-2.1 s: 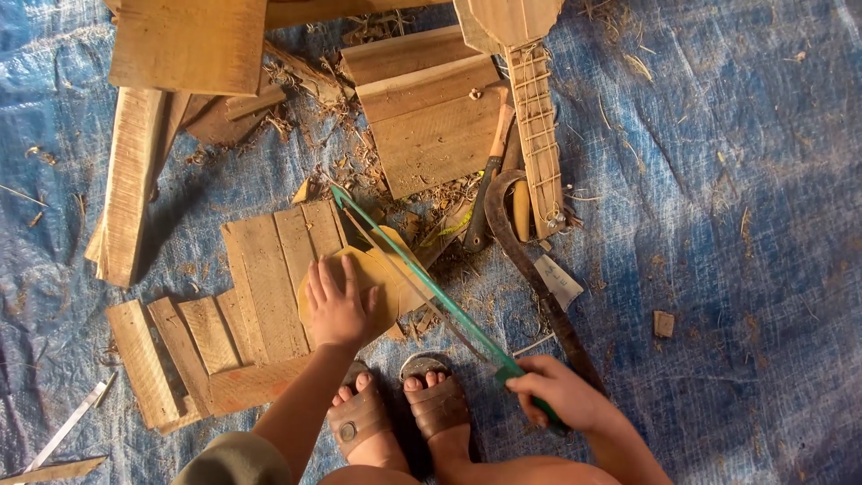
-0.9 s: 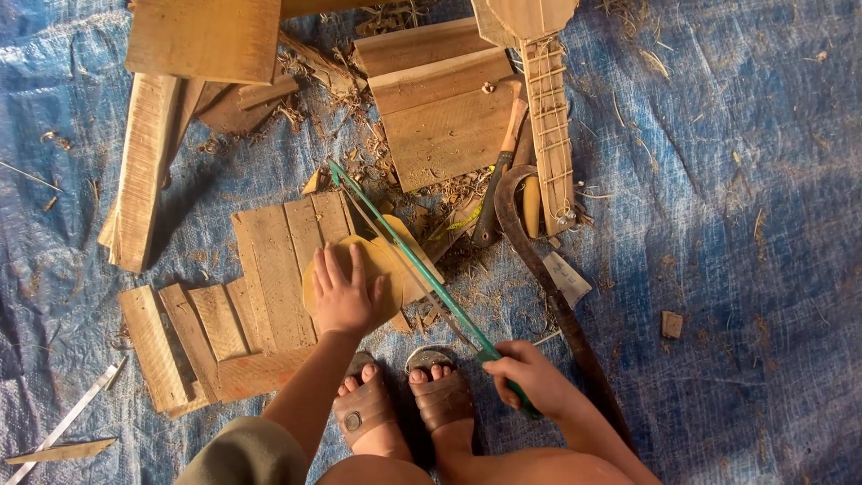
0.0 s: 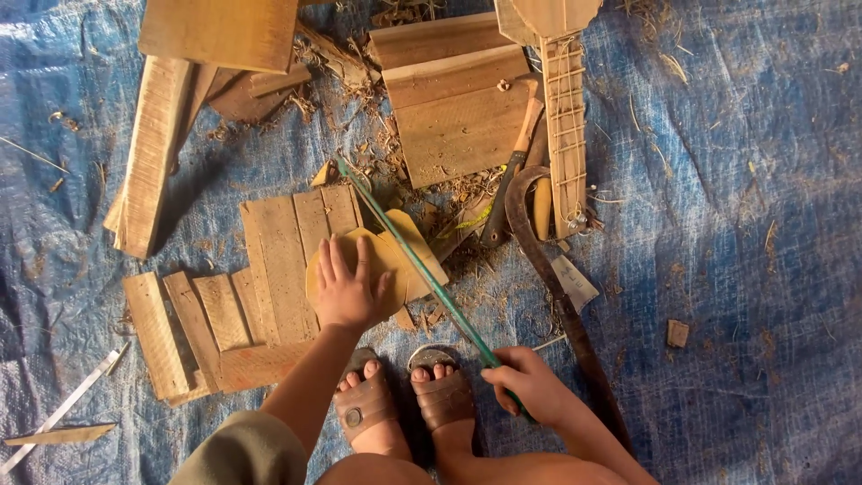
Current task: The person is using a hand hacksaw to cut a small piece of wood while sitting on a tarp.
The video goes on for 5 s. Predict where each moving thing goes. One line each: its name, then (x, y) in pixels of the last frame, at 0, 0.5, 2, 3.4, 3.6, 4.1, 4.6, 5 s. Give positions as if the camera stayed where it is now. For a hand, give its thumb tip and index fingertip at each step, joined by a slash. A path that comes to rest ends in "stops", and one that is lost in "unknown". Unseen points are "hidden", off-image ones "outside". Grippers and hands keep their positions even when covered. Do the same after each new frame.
right hand: (485, 371)/(496, 383) (488, 376)/(493, 381) (482, 351)/(489, 370) (483, 378)/(490, 384) (485, 394)/(490, 395) (484, 373)/(477, 380) (480, 384)/(480, 390) (492, 382)/(493, 386)

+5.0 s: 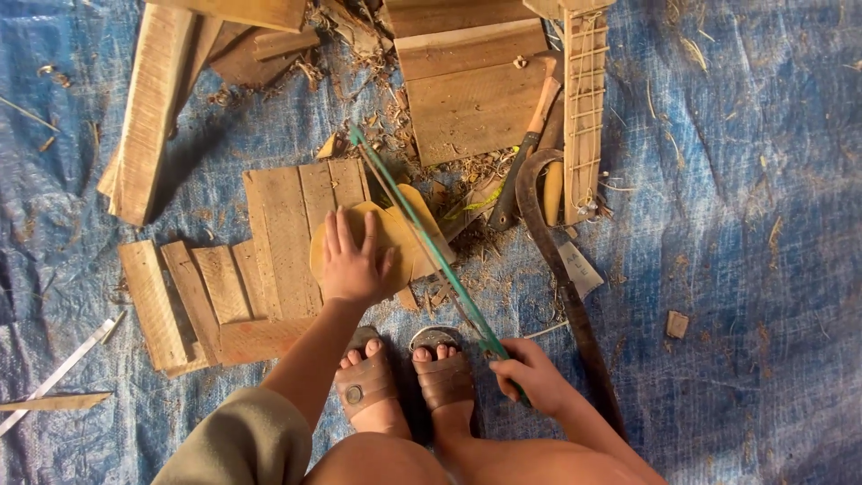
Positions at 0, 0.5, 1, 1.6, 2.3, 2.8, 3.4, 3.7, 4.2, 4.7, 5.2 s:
green hacksaw: (436, 259) (414, 198) (437, 260) (426, 226) (447, 268) (426, 254) (431, 247) (423, 244) (453, 257) (458, 273) (424, 239)
right hand: (494, 363)/(495, 367) (453, 298)/(454, 324) (485, 368)/(488, 390) (482, 325)/(487, 334) (505, 376)/(511, 383) (479, 365)/(482, 374) (489, 354)/(497, 360) (484, 359)/(491, 361) (511, 368)/(499, 371) (517, 374)/(519, 381) (490, 339)/(480, 348)

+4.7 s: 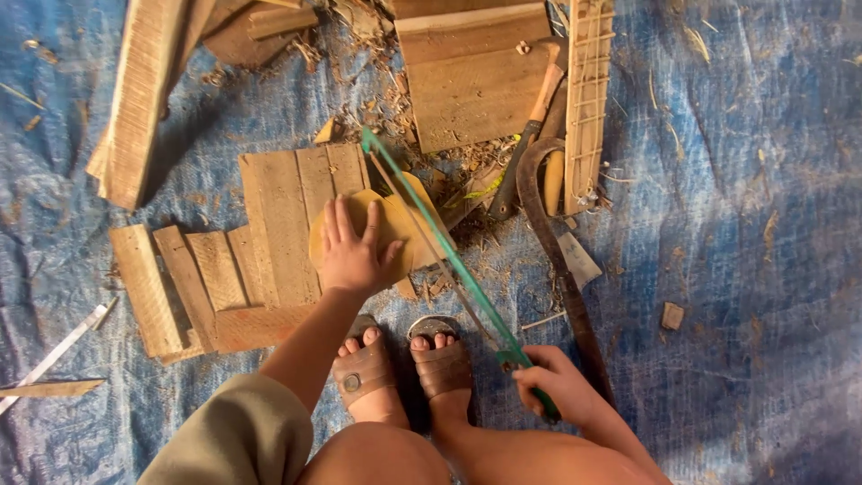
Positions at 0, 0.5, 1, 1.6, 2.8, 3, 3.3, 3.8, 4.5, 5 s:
green hacksaw: (455, 267) (422, 232) (451, 265) (452, 260) (424, 223) (428, 220) (451, 254) (468, 257) (426, 205) (461, 255)
small yellow rounded wood piece: (381, 233) (380, 234) (377, 230) (376, 230) (386, 233) (392, 234) (385, 236) (388, 237) (396, 236) (407, 226)
left hand: (401, 242)/(379, 202) (403, 241)/(375, 200) (399, 238)/(377, 199) (397, 238)/(375, 199) (409, 247)/(387, 205) (412, 247)/(389, 204) (409, 243)/(389, 203) (409, 246)/(394, 206) (418, 242)/(393, 200) (426, 241)/(404, 202)
right hand: (513, 368)/(515, 375) (486, 333)/(477, 342) (515, 375)/(524, 382) (517, 363)/(524, 372) (478, 325)/(474, 337) (486, 338)/(483, 350) (506, 368)/(495, 359) (527, 366)/(524, 375) (477, 331)/(486, 349) (527, 388)/(535, 397)

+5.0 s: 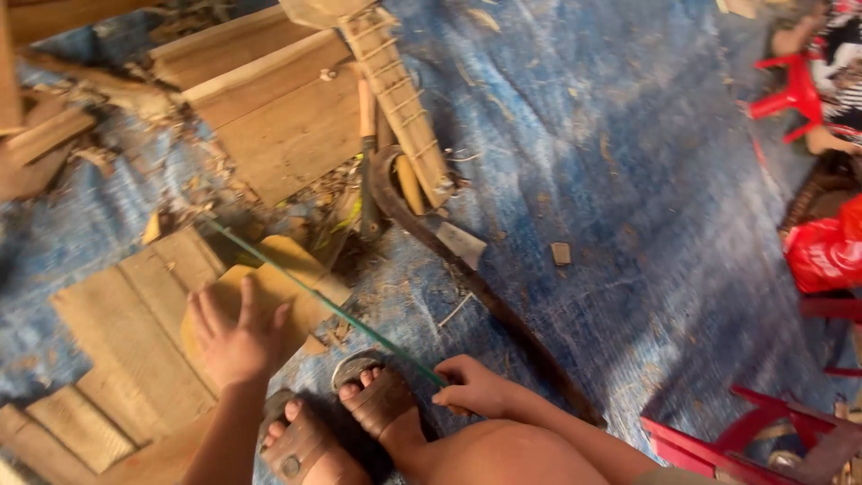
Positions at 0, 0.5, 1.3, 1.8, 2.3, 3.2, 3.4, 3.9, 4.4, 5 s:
green hacksaw: (327, 304) (325, 305) (303, 283) (302, 283) (332, 299) (330, 324) (344, 323) (279, 273) (332, 308) (334, 317)
small yellow rounded wood piece: (264, 300) (265, 299) (269, 302) (270, 300) (270, 299) (257, 317) (255, 317) (252, 320) (252, 319) (242, 314)
left hand: (291, 306)/(251, 279) (290, 304)/(254, 275) (293, 305)/(255, 275) (292, 303)/(253, 275) (291, 303)/(255, 273) (276, 311)/(239, 285) (278, 315)/(241, 286) (280, 318)/(236, 287) (274, 317)/(241, 287) (263, 312)/(227, 285)
right hand: (438, 398)/(449, 403) (441, 397)/(453, 402) (413, 369)/(424, 375) (411, 371)/(422, 375) (435, 387)/(449, 393) (430, 406)/(437, 406) (437, 395)/(448, 398) (365, 350)/(372, 366) (418, 389)/(424, 393) (422, 379)/(437, 384)

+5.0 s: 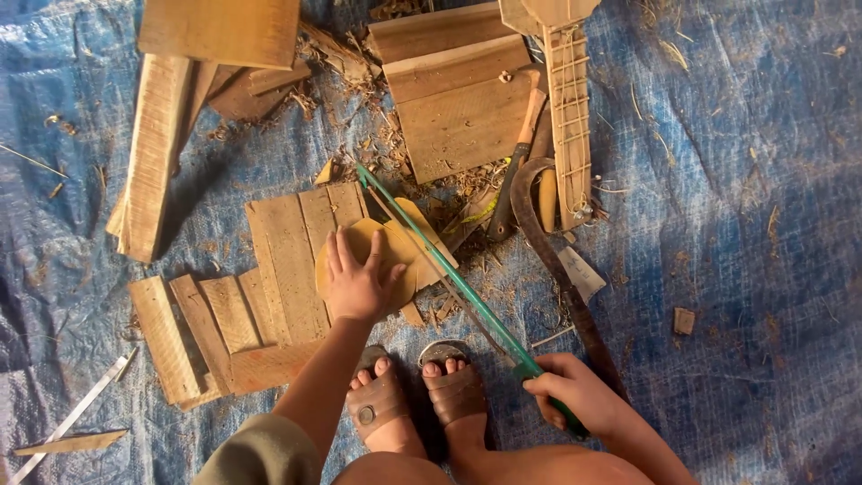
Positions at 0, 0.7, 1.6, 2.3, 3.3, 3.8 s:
green hacksaw: (463, 291) (467, 272) (455, 273) (492, 234) (409, 249) (405, 247)
small yellow rounded wood piece: (384, 259) (382, 255) (373, 266) (369, 239) (365, 282) (380, 266)
left hand: (401, 263)/(381, 229) (400, 262)/(363, 226) (347, 255)/(325, 247) (359, 248)/(347, 242) (359, 264)/(343, 271) (389, 276)/(342, 235)
right hand: (527, 381)/(541, 392) (546, 372)/(549, 382) (541, 391)/(538, 396) (539, 345)/(541, 353) (504, 369)/(499, 377) (481, 347)/(472, 353)

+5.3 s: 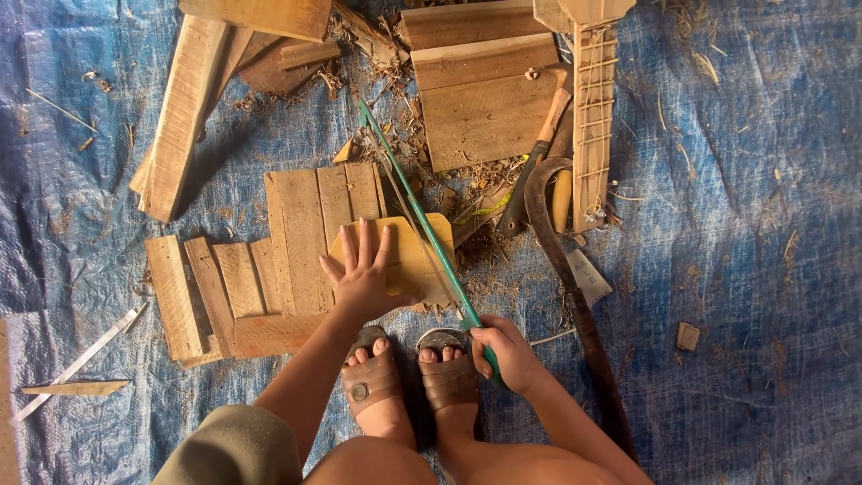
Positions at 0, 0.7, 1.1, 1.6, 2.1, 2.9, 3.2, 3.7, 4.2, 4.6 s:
green hacksaw: (430, 238) (467, 278) (458, 262) (456, 257) (458, 263) (461, 262) (463, 263) (458, 265) (449, 260) (457, 261)
right hand: (475, 325)/(478, 349) (521, 361)/(527, 387) (512, 339)/(500, 351) (512, 324)/(513, 361) (512, 342)/(512, 377) (518, 349)/(518, 378) (518, 349)/(518, 382) (511, 348)/(511, 379) (506, 349)/(510, 373) (521, 331)/(517, 369)

